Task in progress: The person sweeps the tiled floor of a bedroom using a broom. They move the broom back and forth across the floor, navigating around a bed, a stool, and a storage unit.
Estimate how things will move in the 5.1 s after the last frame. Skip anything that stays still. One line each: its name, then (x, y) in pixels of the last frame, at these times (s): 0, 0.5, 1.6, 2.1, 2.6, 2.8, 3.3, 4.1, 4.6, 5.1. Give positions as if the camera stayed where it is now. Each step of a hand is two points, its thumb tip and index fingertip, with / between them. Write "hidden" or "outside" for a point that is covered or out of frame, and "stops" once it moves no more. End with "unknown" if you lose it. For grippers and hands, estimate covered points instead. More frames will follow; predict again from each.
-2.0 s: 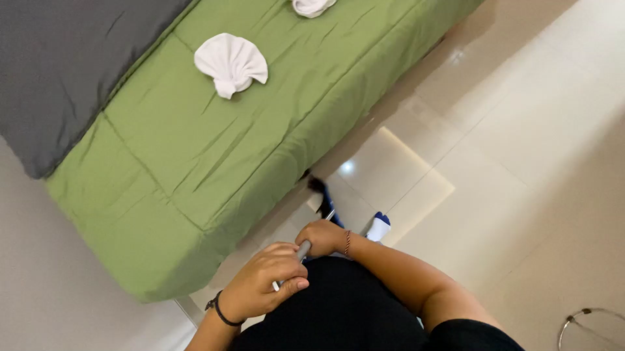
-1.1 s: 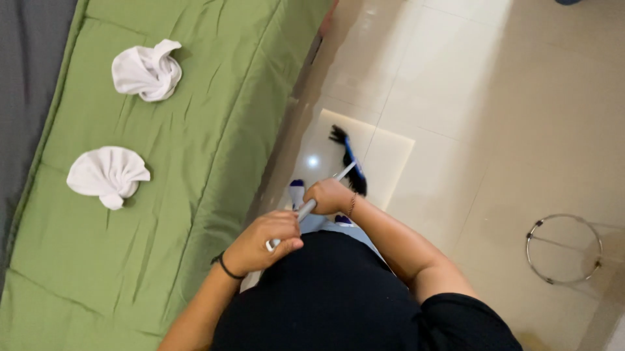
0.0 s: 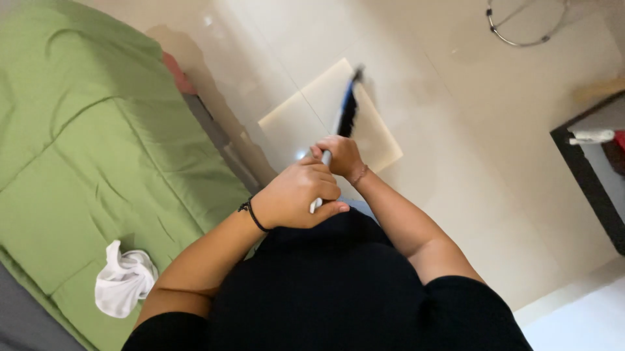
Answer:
blue broom with gray handle and black bristles: (335, 132) (510, 180) (577, 153) outside (586, 21) outside outside outside outside outside
left hand: (345, 209)/(324, 205) (466, 196)/(452, 196) (547, 123)/(538, 127) (551, 13)/outside outside outside outside outside outside outside
right hand: (312, 151)/(321, 154) (433, 179)/(438, 182) (491, 149)/(498, 154) (445, 16)/(449, 28) (488, 63)/(492, 64) (492, 21)/(492, 24) outside outside outside outside

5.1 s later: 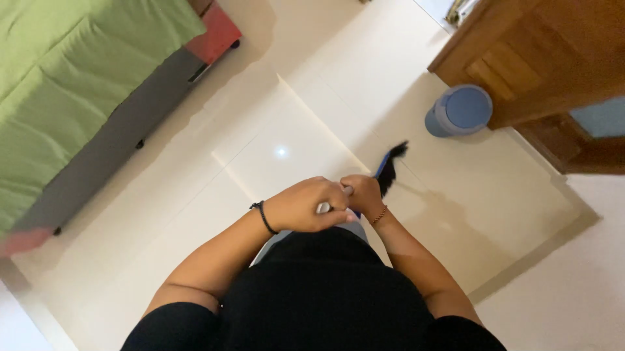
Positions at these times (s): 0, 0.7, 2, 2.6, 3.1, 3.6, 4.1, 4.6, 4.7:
blue broom with gray handle and black bristles: (377, 175) (309, 196) (252, 246) (276, 237) (182, 301) (225, 253) (190, 288) (191, 280) (192, 279)
left hand: (351, 224)/(332, 219) (264, 273)/(256, 275) (265, 344)/outside (291, 325)/(284, 335) outside (203, 340)/(211, 346) outside outside outside
right hand: (336, 189)/(347, 191) (299, 215)/(302, 211) (281, 265)/(288, 250) (308, 258)/(312, 246) (236, 306)/(237, 294) (263, 259)/(267, 249) (240, 283)/(241, 273) (238, 278)/(240, 268) (243, 277)/(244, 267)

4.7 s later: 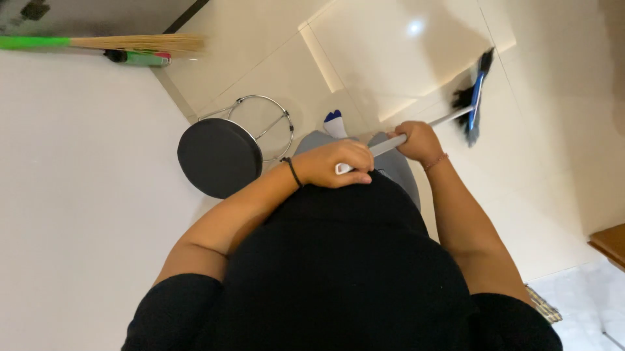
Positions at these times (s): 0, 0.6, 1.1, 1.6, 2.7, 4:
blue broom with gray handle and black bristles: (436, 122) outside outside outside outside outside
left hand: (368, 182)/(353, 175) (363, 60)/(337, 59) outside (353, 18)/(337, 27) outside outside
right hand: (387, 137)/(399, 141) (350, 50)/(371, 55) outside (361, 17)/(372, 21) outside outside

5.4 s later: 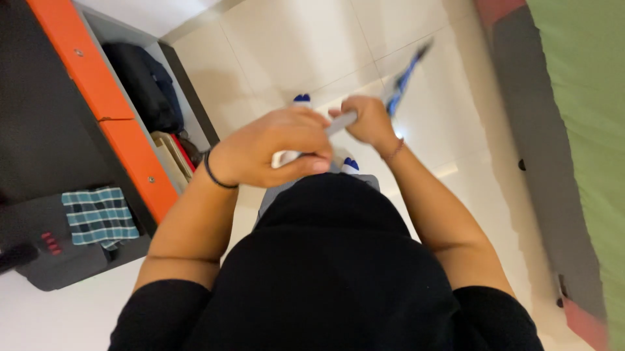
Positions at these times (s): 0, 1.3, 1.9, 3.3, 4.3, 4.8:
blue broom with gray handle and black bristles: (383, 102) (382, 25) outside outside outside (549, 156)
left hand: (326, 165)/(319, 162) outside outside outside (384, 14)/outside (548, 78)/(534, 83)
right hand: (334, 115)/(347, 117) (348, 68)/(353, 63) (436, 42)/(442, 33) outside (343, 18)/(346, 21) (467, 123)/(473, 133)

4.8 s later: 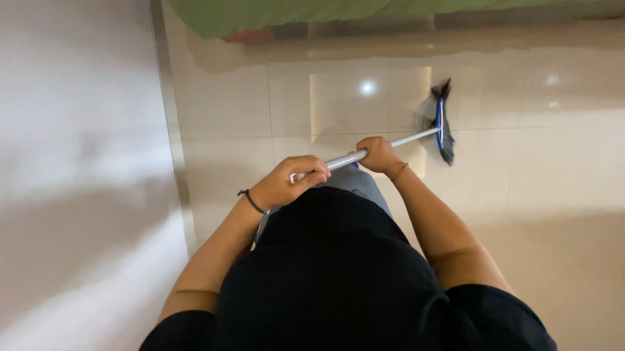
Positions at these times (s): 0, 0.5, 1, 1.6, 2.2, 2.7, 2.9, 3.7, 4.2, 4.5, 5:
blue broom with gray handle and black bristles: (395, 143) (422, 115) (487, 102) (512, 115) (531, 109) (591, 147) (591, 141) (574, 156) (464, 183) (364, 177) (471, 194)
left hand: (322, 178)/(323, 180) (402, 149)/(399, 144) (479, 125)/(473, 125) (486, 122)/(485, 119) (534, 141)/(536, 137) (603, 113)/(601, 113) (622, 99)/(618, 99) outside (530, 147)/(521, 151) (431, 159)/(422, 157) (493, 159)/(493, 167)
right hand: (350, 157)/(360, 155) (365, 134)/(367, 132) (405, 107)/(409, 107) (437, 109)/(440, 115) (460, 91)/(457, 102) (525, 111)/(519, 126) (529, 115)/(524, 127) (524, 130)/(514, 136) (430, 150)/(430, 158) (359, 148)/(357, 154) (441, 157)/(432, 161)

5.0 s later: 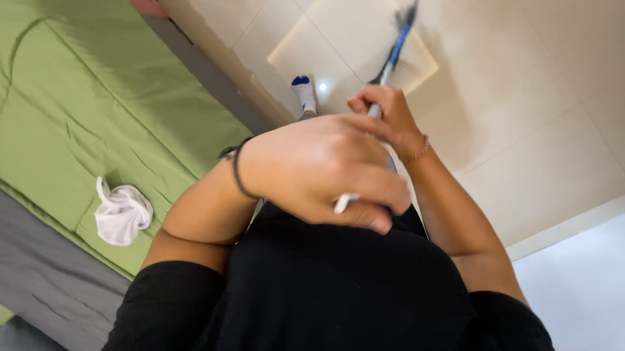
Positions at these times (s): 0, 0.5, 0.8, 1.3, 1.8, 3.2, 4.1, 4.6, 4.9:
blue broom with gray handle and black bristles: (384, 81) (408, 129) outside (434, 24) outside outside hidden hidden hidden
left hand: (381, 230)/(385, 213) (346, 138)/(348, 139) (241, 58)/(239, 59) (310, 7)/(313, 18) outside unknown
right hand: (352, 110)/(362, 110) (362, 135)/(365, 132) (277, 24)/(287, 31) (376, 38)/(379, 43) outside outside outside outside outside

